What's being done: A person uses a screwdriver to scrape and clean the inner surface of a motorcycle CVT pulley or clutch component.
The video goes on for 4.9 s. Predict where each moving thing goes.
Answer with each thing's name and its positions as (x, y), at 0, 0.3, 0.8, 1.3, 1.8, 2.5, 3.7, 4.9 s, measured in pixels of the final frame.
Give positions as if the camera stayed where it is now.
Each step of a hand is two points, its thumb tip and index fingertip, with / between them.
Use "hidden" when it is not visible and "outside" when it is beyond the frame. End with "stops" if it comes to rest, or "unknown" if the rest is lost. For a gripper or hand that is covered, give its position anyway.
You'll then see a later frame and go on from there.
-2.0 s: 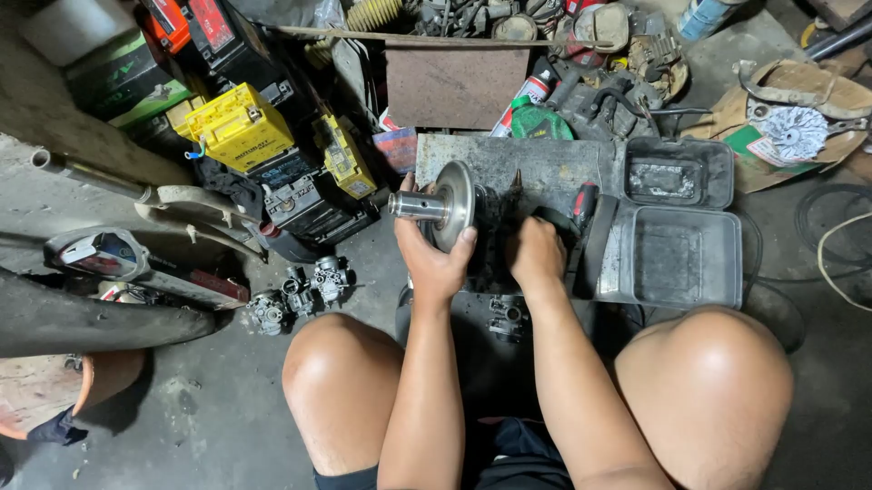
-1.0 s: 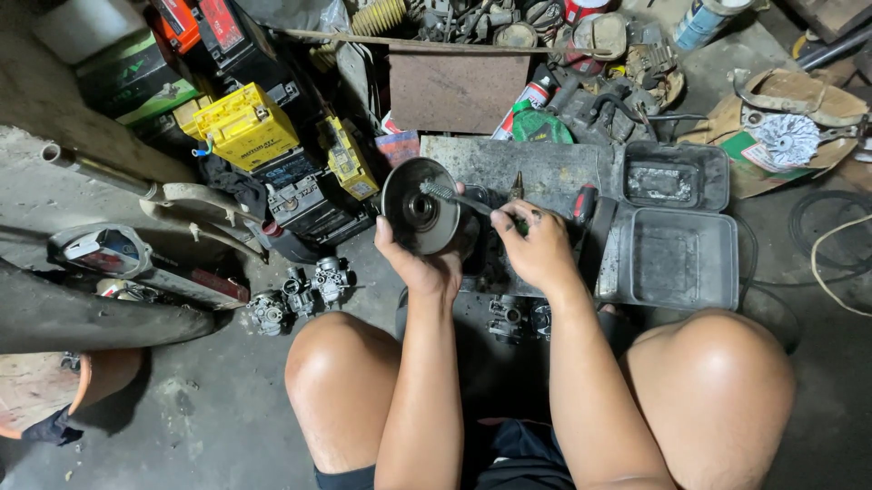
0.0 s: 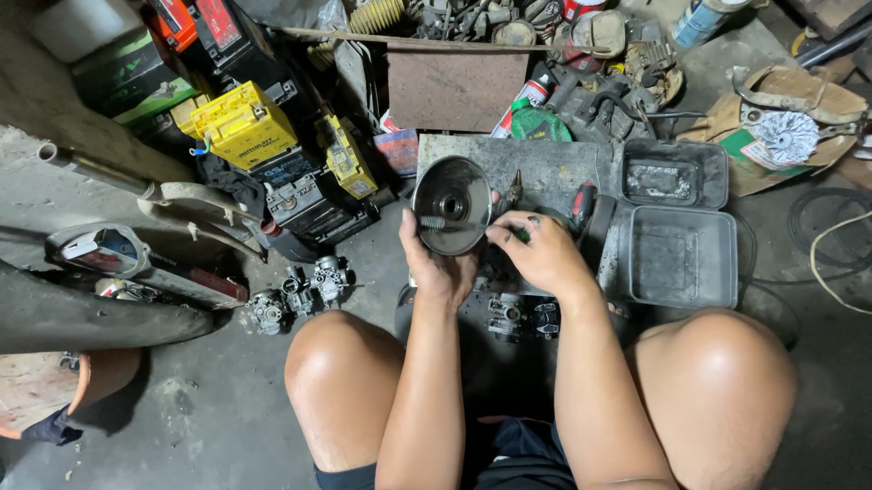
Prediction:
round metal CVT pulley with shaft: (451, 206) (443, 205) (454, 208) (453, 207) (457, 207) (448, 210) (424, 211) (402, 213)
small cleaning brush with green handle: (477, 229) (484, 235) (480, 208) (474, 227) (478, 226) (468, 219) (488, 201) (493, 209)
left hand: (397, 212)/(448, 180) (386, 209)/(436, 176) (401, 211)/(450, 181) (395, 212)/(447, 177) (397, 213)/(450, 179) (392, 218)/(444, 179) (375, 229)/(415, 188) (351, 226)/(390, 189)
right hand: (495, 233)/(491, 238) (508, 237)/(505, 241) (498, 222)/(498, 227) (490, 232)/(498, 222) (495, 229)/(512, 222) (482, 224)/(501, 221) (507, 217)/(528, 220) (509, 217)/(516, 224)

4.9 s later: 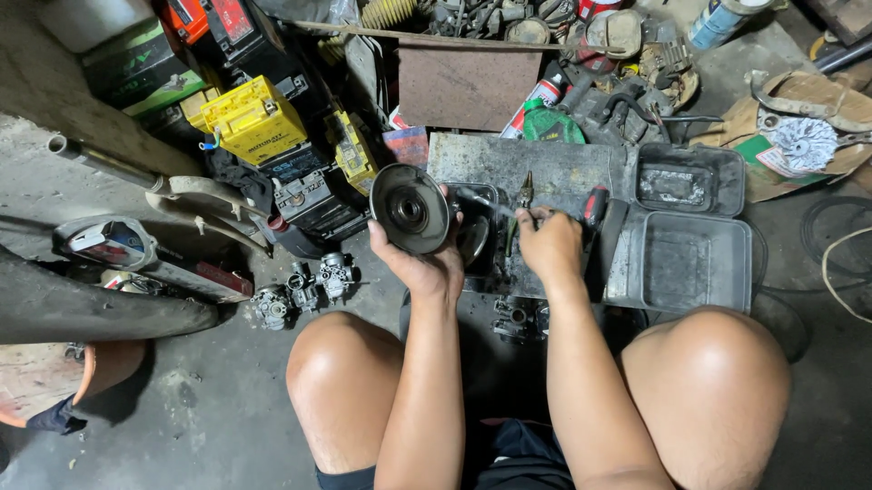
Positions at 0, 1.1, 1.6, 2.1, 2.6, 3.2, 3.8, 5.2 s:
round metal CVT pulley with shaft: (410, 210) (436, 205) stops
small cleaning brush with green handle: (500, 208) (484, 204) (489, 199) (473, 223) (467, 230) (468, 227) (465, 223) (472, 215)
left hand: (359, 221)/(399, 185) (379, 210)/(428, 181) (383, 203)/(450, 194) (376, 197)/(445, 184) (374, 203)/(441, 176) (377, 210)/(426, 179) (376, 206)/(426, 178) (382, 213)/(425, 183)
right hand: (516, 216)/(523, 223) (503, 211)/(509, 220) (508, 205)/(517, 215) (499, 225)/(502, 237) (491, 229)/(493, 242) (495, 231)/(498, 244) (492, 232)/(499, 242) (500, 228)/(500, 250)

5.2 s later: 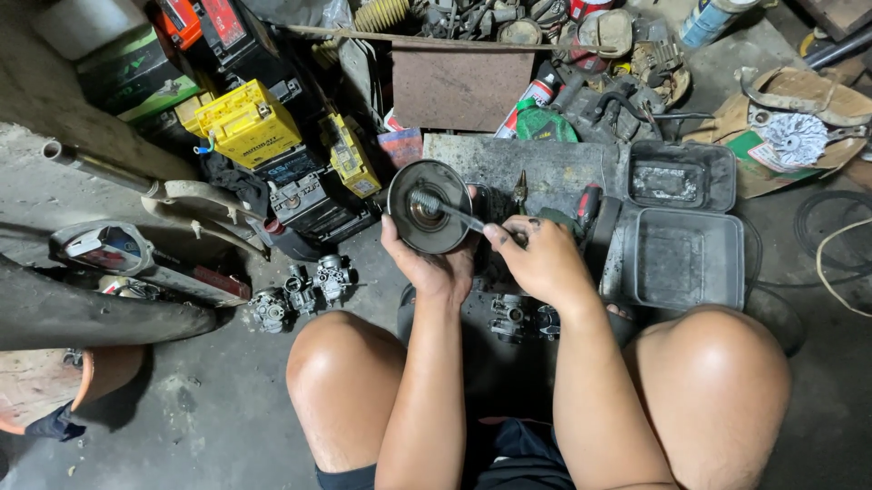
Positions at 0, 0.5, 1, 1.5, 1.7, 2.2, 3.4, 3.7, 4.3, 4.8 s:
small cleaning brush with green handle: (467, 218) (465, 217) (470, 220) (472, 213) (478, 208) (469, 211) (479, 210) (489, 204) (505, 208) (502, 227)
left hand: (377, 217)/(420, 186) (375, 215)/(428, 180) (377, 217)/(423, 180) (385, 216)/(430, 179) (391, 214)/(432, 179) (383, 218)/(423, 182) (379, 202)/(432, 186) (388, 199)/(435, 186) (400, 199)/(426, 186) (441, 209)/(428, 201)
right hand: (495, 231)/(496, 252) (487, 228)/(491, 247) (495, 225)/(495, 242) (498, 222)/(499, 239) (497, 218)/(501, 233) (493, 221)/(495, 238) (500, 218)/(505, 229) (506, 215)/(513, 227) (524, 220)/(531, 230) (514, 234)/(518, 232)

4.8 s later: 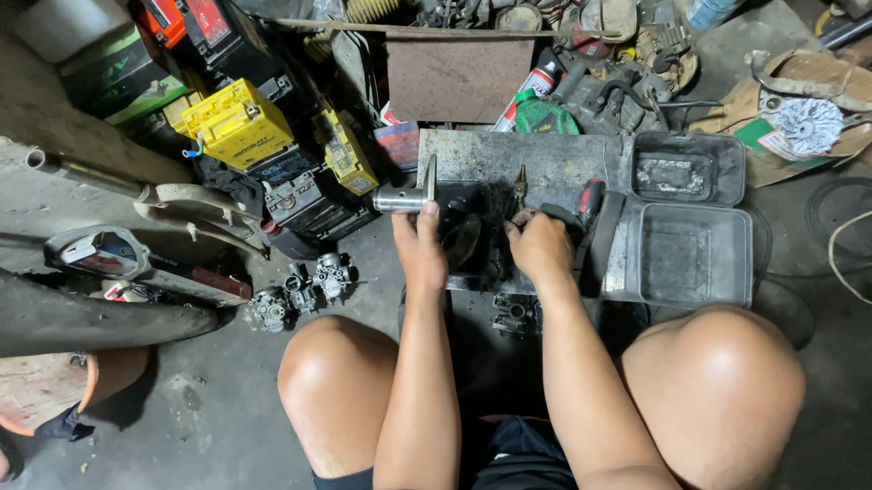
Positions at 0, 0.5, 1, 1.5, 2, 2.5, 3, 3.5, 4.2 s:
round metal CVT pulley with shaft: (422, 199) (423, 200) (411, 202) (412, 205) (406, 206) (404, 209) (404, 206) (422, 205) (413, 207)
small cleaning brush with green handle: (499, 223) (495, 219) (479, 199) (477, 209) (467, 237) (475, 224) (476, 222) (456, 219) (468, 223)
left hand: (434, 207)/(422, 198) (430, 204)/(423, 198) (360, 213)/(390, 182) (359, 220)/(397, 180) (349, 226)/(391, 182) (344, 224)/(388, 183) (341, 222)/(385, 181) (364, 219)/(411, 179) (350, 220)/(395, 177)
right hand: (511, 230)/(515, 228) (505, 225)/(514, 225) (501, 203)/(510, 211) (501, 218)/(505, 231) (495, 237)/(496, 253) (499, 227)/(505, 242) (500, 226)/(506, 238) (476, 225)/(484, 228) (496, 228)/(499, 240)

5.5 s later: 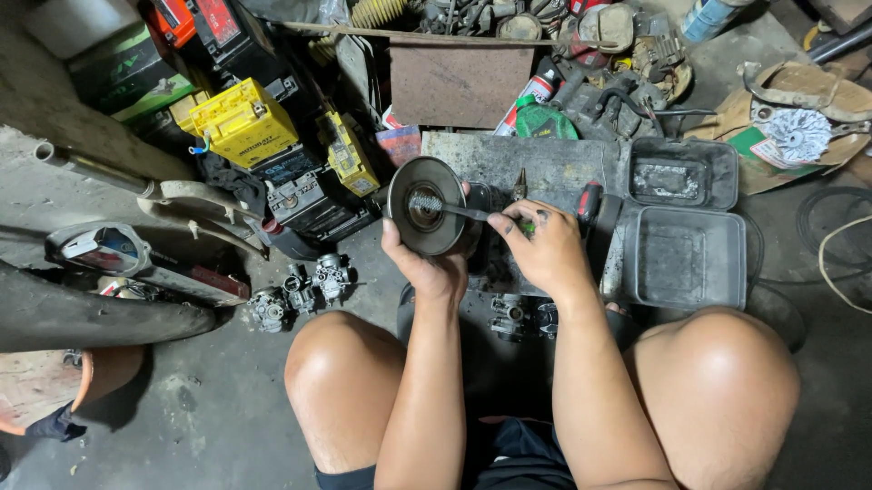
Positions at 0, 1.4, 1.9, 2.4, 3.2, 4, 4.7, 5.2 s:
round metal CVT pulley with shaft: (425, 206) (407, 208) (405, 209) (395, 211) (387, 213) (397, 209) (405, 207) (409, 210)
small cleaning brush with green handle: (473, 214) (503, 202) (499, 211) (488, 218) (501, 211) (495, 200) (479, 214) (480, 226)
left hand: (373, 221)/(408, 178) (354, 228)/(406, 182) (358, 226)/(393, 182) (352, 231)/(378, 192) (346, 235)/(367, 196) (353, 231)/(375, 189) (361, 225)/(384, 192) (368, 224)/(390, 191)
right hand: (495, 218)/(502, 225) (522, 211)/(533, 219) (516, 217)/(525, 221) (503, 223)/(514, 224) (518, 225)/(523, 226) (511, 206)/(521, 219) (501, 217)/(508, 231) (501, 231)/(509, 245)

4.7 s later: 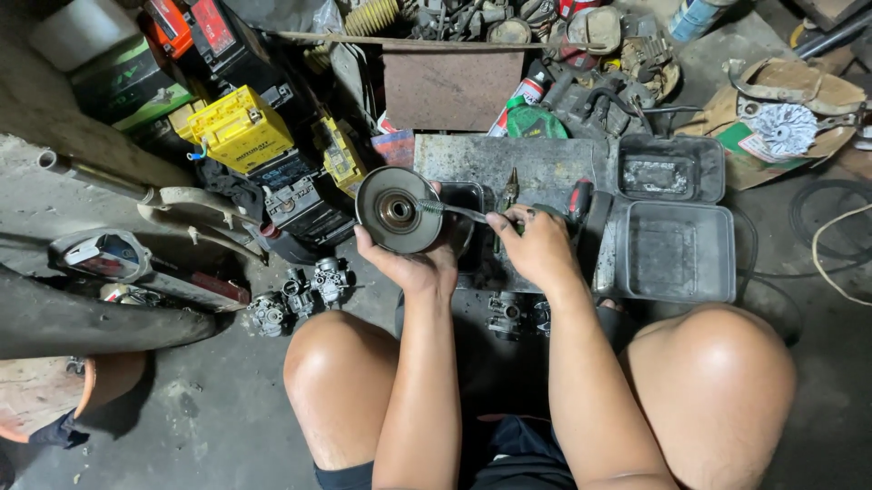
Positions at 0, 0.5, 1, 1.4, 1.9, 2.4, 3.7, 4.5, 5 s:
round metal CVT pulley with shaft: (399, 210) (404, 212) (406, 210) (405, 211) (402, 212) (411, 213) (403, 209) (431, 203) (404, 206)
small cleaning brush with green handle: (474, 215) (475, 227) (471, 235) (457, 247) (473, 230) (476, 212) (491, 208) (495, 227) (486, 195)
left hand: (357, 228)/(378, 195) (363, 226)/(385, 193) (361, 228)/(385, 194) (356, 228)/(393, 194) (353, 230)/(391, 194) (363, 229)/(401, 192) (384, 197)/(411, 185) (448, 217)/(419, 202) (362, 209)/(393, 181)
right hand: (496, 217)/(503, 231) (496, 231)/(504, 245) (494, 238)/(502, 250) (483, 249)/(489, 262) (494, 231)/(503, 244) (496, 219)/(502, 232) (509, 220)/(515, 225) (506, 230)/(507, 219) (501, 207)/(503, 216)

